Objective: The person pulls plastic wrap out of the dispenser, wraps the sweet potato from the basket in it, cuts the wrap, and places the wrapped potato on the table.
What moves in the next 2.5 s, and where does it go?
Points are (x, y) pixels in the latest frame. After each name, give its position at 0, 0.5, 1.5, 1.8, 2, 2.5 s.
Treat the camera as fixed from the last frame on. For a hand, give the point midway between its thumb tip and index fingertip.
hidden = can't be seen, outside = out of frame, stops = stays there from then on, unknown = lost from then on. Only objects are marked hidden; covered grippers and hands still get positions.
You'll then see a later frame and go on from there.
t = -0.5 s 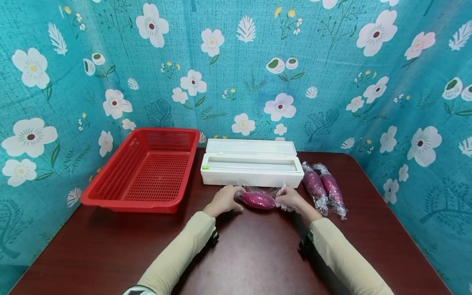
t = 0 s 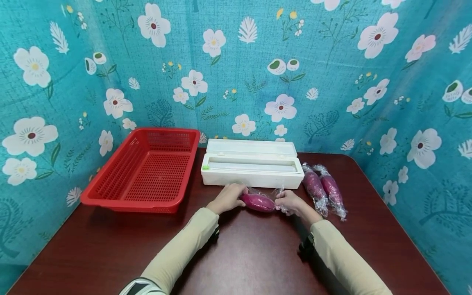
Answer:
purple sweet potato in plastic wrap: (259, 202) (260, 202) (258, 203) (262, 205) (271, 200) hidden
left hand: (250, 201) (253, 202) (251, 197) (250, 191) (247, 194) unknown
right hand: (280, 203) (279, 192) (272, 203) (276, 208) (286, 207) unknown

